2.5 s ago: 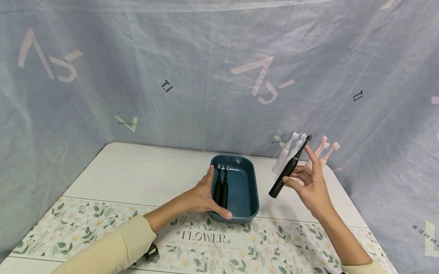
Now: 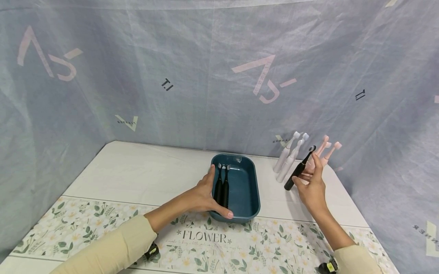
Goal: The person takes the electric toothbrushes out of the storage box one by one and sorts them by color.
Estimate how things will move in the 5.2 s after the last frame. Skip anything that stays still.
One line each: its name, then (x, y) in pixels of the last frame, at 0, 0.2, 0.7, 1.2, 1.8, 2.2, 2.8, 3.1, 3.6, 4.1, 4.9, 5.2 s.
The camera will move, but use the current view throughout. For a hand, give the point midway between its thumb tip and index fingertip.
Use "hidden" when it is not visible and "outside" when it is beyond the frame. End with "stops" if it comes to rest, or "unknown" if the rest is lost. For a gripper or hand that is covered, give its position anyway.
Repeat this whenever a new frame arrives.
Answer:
right hand: (305, 167) (306, 167) (304, 169) (304, 172) (295, 177) (283, 177) (264, 177) (257, 177) (247, 176) (232, 179) (225, 185) (226, 186)

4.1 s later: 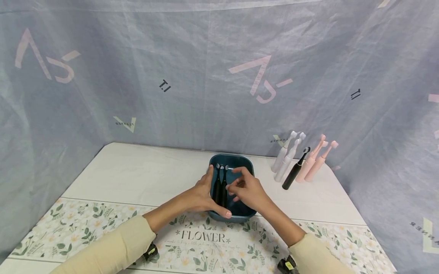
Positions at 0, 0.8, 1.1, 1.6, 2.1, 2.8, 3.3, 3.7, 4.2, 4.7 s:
black electric toothbrush: (224, 187) (224, 187) (226, 187) (227, 187) (228, 187) (229, 186) (230, 185) (235, 181) (243, 177) (252, 176)
right hand: (230, 178) (223, 185) (224, 186) (224, 183) (225, 184) (228, 182) (229, 179) (235, 173) (246, 167) (255, 167)

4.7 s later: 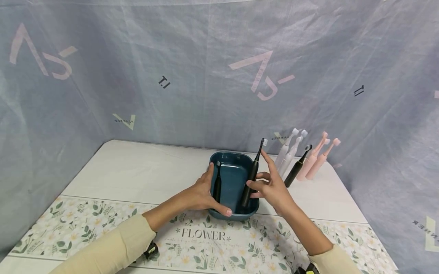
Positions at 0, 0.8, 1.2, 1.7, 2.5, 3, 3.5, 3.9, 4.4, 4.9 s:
black electric toothbrush: (252, 174) (270, 172) (279, 169) (290, 169) (311, 170) (318, 170) (314, 167) (311, 169) (307, 170) (307, 171)
right hand: (256, 165) (274, 166) (283, 165) (296, 164) (317, 167) (323, 166) (320, 164) (317, 166) (312, 167) (313, 168)

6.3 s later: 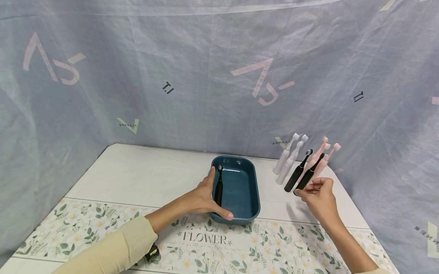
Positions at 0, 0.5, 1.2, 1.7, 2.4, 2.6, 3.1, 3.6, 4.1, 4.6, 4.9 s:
black electric toothbrush: (219, 188) (219, 188) (219, 188) (219, 188) (219, 188) (219, 188) (219, 188) (220, 188) (222, 187) (226, 184) (229, 182)
right hand: (305, 187) (281, 186) (255, 180) (240, 183) (230, 183) (227, 184) (220, 185) (218, 186) (220, 184) (226, 177) (229, 175)

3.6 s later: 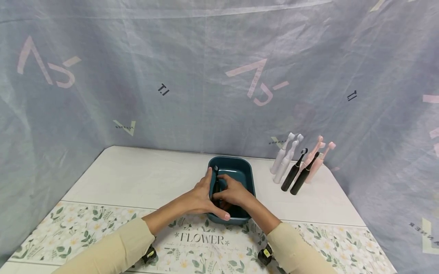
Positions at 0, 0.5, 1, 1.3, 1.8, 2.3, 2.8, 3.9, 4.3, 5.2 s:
black electric toothbrush: (217, 188) (219, 187) (223, 184) (226, 182) (233, 180) (242, 178) (252, 177) (273, 176) (283, 173) (296, 176)
right hand: (215, 187) (217, 184) (222, 177) (226, 176) (235, 172) (243, 172) (254, 171) (279, 171) (289, 172) (302, 176)

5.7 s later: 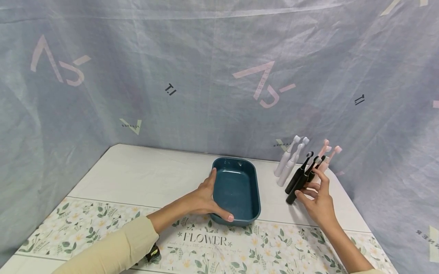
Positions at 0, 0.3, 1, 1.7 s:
right hand: (306, 181) (306, 184) (302, 189) (301, 189)

